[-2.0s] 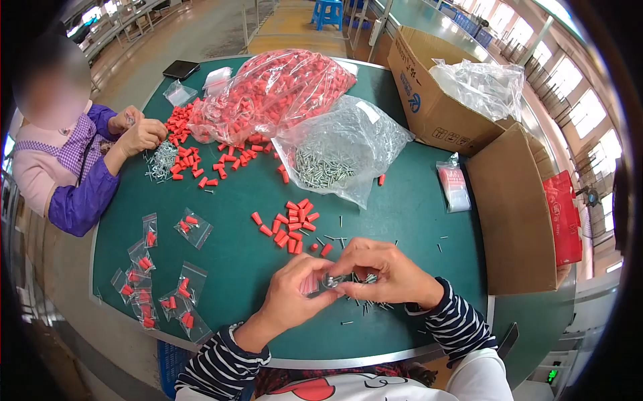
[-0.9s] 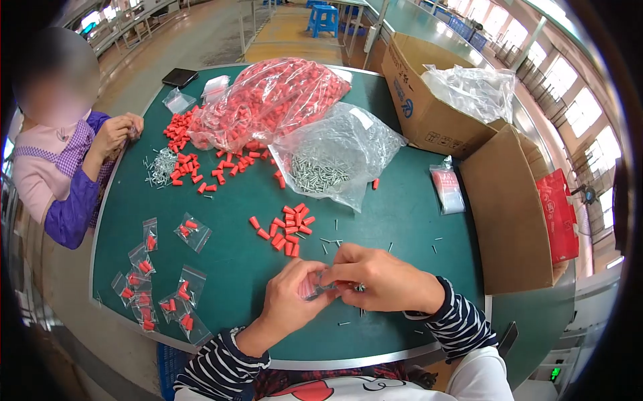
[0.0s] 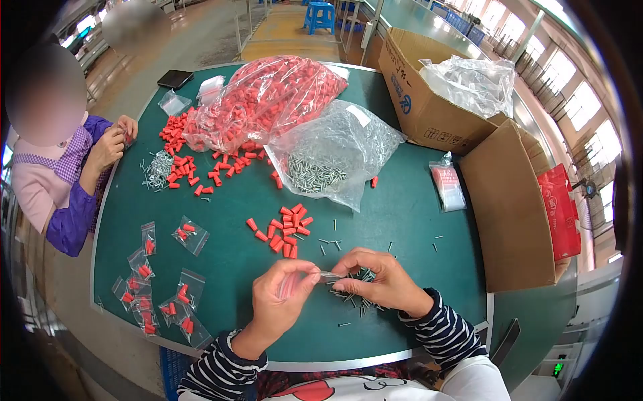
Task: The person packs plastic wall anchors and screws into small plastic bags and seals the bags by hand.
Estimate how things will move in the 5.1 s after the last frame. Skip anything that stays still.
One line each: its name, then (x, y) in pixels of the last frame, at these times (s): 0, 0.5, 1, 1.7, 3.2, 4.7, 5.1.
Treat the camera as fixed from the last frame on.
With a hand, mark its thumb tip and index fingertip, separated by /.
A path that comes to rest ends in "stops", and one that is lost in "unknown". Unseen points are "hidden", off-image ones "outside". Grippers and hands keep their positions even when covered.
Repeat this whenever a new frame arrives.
small clear zip bag: (329, 278) (330, 276) (278, 247) (194, 308) stops
small clear zip bag: hidden hidden hidden (315, 281) (323, 285) (335, 298) (333, 292)
stack of empty zip bags: (289, 287) (292, 289) (295, 288) (298, 287) (290, 285) (315, 306) (314, 300)
left hand: (315, 278)/(310, 266) (317, 279)/(316, 270) (287, 256)/(301, 248) (310, 270)/(325, 256) (313, 279)/(313, 280) (344, 307)/(334, 287) (339, 300)/(331, 280)
right hand: (337, 286)/(336, 276) (338, 279)/(337, 276) (278, 282)/(270, 271) (324, 278)/(324, 269) (331, 294)/(337, 289) (335, 237)/(340, 232) (328, 246)/(328, 238)

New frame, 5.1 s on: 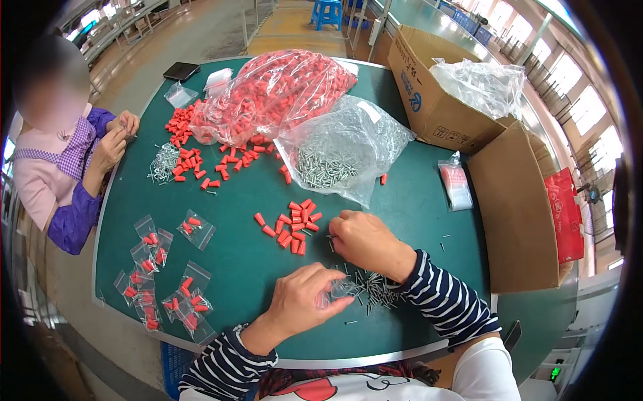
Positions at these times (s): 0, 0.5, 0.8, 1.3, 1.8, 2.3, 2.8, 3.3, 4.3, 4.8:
small clear zip bag: (342, 290) (329, 272) (327, 272) (324, 267) (315, 260) (317, 260) (336, 263) (339, 261) (346, 271) (346, 282)
stack of empty zip bags: (323, 298) (312, 282) (313, 281) (301, 278) (300, 271) (300, 271) (300, 280) (293, 280) (293, 289) (301, 295)
pinch of metal screws: (332, 237) (340, 258) hidden hidden hidden hidden hidden hidden hidden hidden
pinch of red wall anchors: hidden hidden hidden (308, 223) (320, 235) (317, 263) hidden hidden hidden hidden
left hand: (348, 298)/(340, 277) (338, 284)/(326, 262) (339, 281)/(326, 261) (328, 274)/(313, 254) (327, 271)/(312, 249) (332, 272)/(312, 252) (327, 269)/(319, 261) (321, 267)/(315, 261) (326, 280)/(320, 273) (329, 285)/(324, 274)
right hand: (337, 242)/(337, 234) (341, 263)/(342, 257) (339, 267)/(338, 257) (314, 237)/(308, 224) (326, 245)/(325, 231) (338, 274)/(331, 251) (335, 269)/(333, 264) (339, 263)/(343, 262) (344, 276)/(348, 272) (337, 281)/(342, 277)

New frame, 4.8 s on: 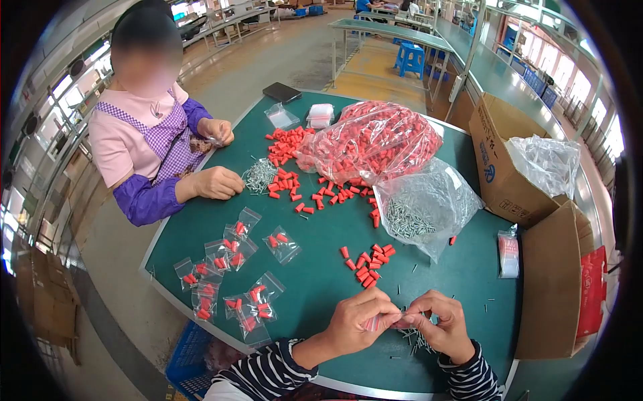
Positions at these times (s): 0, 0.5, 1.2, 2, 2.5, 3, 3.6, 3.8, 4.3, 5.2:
small clear zip bag: (404, 321) (285, 302) (229, 288) stops
small clear zip bag: hidden hidden (397, 325) (404, 324) (402, 311) (397, 316) (404, 316) (398, 317) (401, 338) (398, 331)
stack of empty zip bags: (372, 323) (369, 309) (373, 314) (373, 314) (370, 315) (375, 321) (376, 323) (369, 318) (373, 322) (379, 328)
left hand: (397, 318)/(396, 308) (385, 298)/(390, 294) (400, 316)/(402, 310) (394, 312)/(401, 306) (399, 321)/(390, 314) (398, 320)/(395, 315) (394, 320)/(397, 317) (389, 313)/(390, 312) (402, 356)/(416, 324) (399, 344)/(405, 322)
right hand: (406, 316)/(410, 314) (384, 314)/(391, 295) (410, 323)/(414, 320) (412, 318)/(411, 316) (415, 317)/(416, 307) (408, 321)/(411, 317) (406, 324)/(410, 318) (404, 330)/(407, 317) (407, 355)/(403, 344) (428, 315)/(432, 310)

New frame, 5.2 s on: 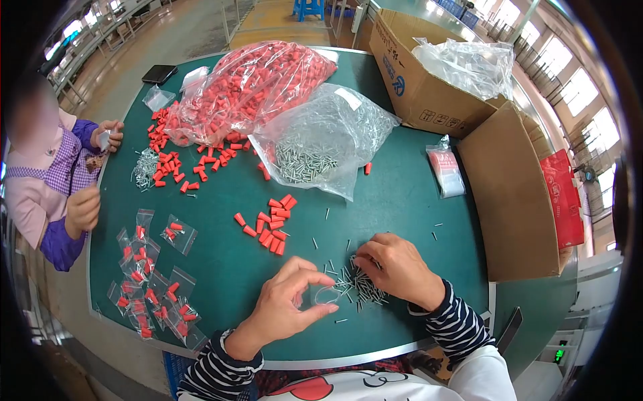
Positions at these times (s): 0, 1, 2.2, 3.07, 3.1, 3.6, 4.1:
small clear zip bag: (325, 296) (316, 283) (309, 274) (308, 272) (308, 270) (317, 264) (308, 274)
stack of empty zip bags: (301, 299) (295, 288) (287, 280) (287, 279) (287, 279) (279, 280) (277, 285)
pinch of red wall anchors: hidden (287, 204) (293, 215) (304, 274) (305, 271) hidden hidden
left hand: (334, 309)/(329, 284) (326, 291)/(318, 268) (322, 283)/(307, 259) (317, 277)/(308, 252) (315, 275)/(308, 252) (308, 272)/(305, 262) (306, 273)/(300, 265)
right hand: (361, 264)/(364, 258) (348, 267)/(346, 266) (305, 224)/(301, 212) (333, 276)/(311, 255) (334, 273)/(314, 249) (328, 265)/(327, 261) (317, 272)/(317, 267)

